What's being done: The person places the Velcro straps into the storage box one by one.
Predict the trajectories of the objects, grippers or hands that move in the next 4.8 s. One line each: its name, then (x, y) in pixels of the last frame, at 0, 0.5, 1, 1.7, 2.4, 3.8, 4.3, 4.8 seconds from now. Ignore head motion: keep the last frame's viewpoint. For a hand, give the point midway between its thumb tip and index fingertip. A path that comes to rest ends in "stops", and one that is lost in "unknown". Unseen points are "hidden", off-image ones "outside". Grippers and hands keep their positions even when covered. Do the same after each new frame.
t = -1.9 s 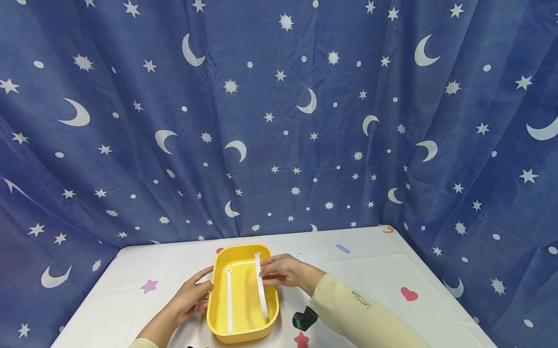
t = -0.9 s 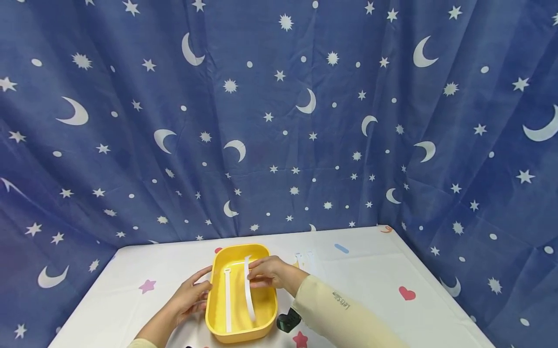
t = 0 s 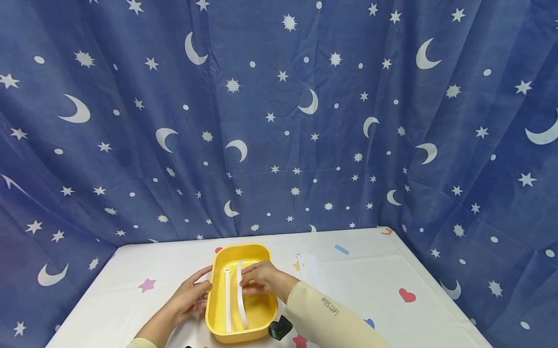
right hand: (239, 281) (236, 283) (236, 286) (237, 290) (240, 290) (316, 250) (317, 265) (316, 272)

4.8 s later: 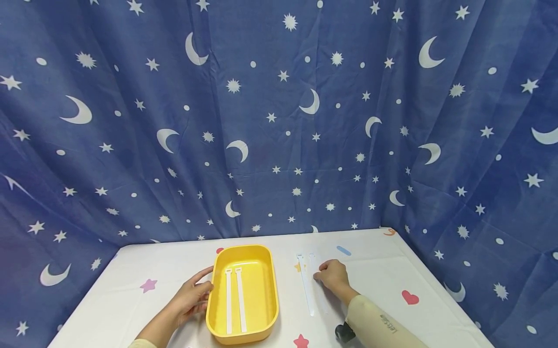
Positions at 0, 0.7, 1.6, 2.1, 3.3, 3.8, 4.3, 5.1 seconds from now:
white Velcro strap: (318, 284) (319, 284) (319, 284) (320, 284) (317, 282) (310, 282) (300, 282) (276, 285)
right hand: (317, 274) (319, 274) (319, 275) (318, 274) (317, 270) (309, 271) (297, 269) (273, 267)

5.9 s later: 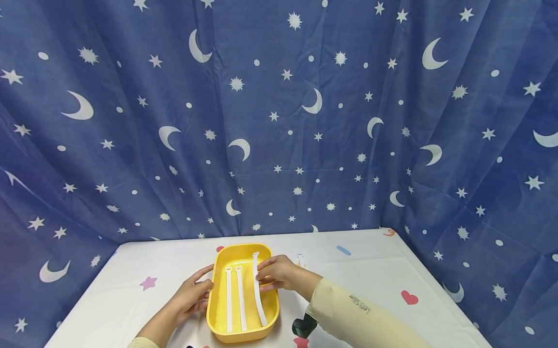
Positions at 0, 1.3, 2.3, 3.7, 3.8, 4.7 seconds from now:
white Velcro strap: (257, 289) (244, 295) stops
white Velcro strap: (302, 261) (302, 261) (302, 261) (302, 261) (302, 261) (310, 279)
right hand: (255, 275) (244, 287) (245, 291) (307, 245) (309, 247) (304, 274)

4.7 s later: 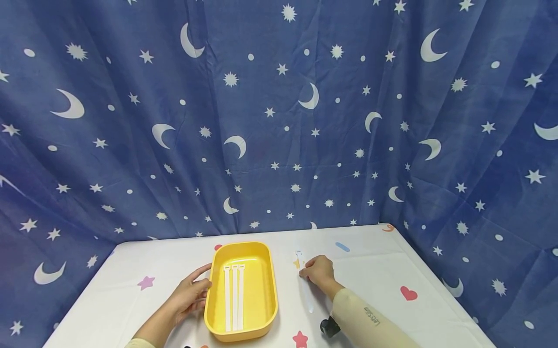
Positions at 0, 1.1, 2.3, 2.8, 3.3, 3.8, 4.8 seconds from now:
white Velcro strap: (305, 281) (307, 283) (305, 283) (304, 279) (303, 279) (298, 280) (271, 282)
right hand: (302, 271) (304, 273) (301, 273) (302, 270) (301, 270) (294, 268) (268, 266)

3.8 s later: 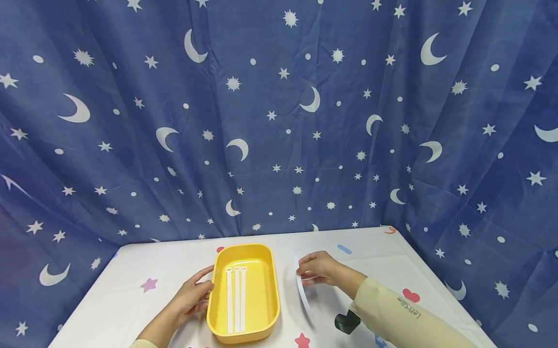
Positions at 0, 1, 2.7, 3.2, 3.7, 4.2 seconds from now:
white Velcro strap: (300, 281) (273, 283) (250, 295) (249, 297) stops
right hand: (296, 270) (270, 268) (251, 285) (255, 286) unknown

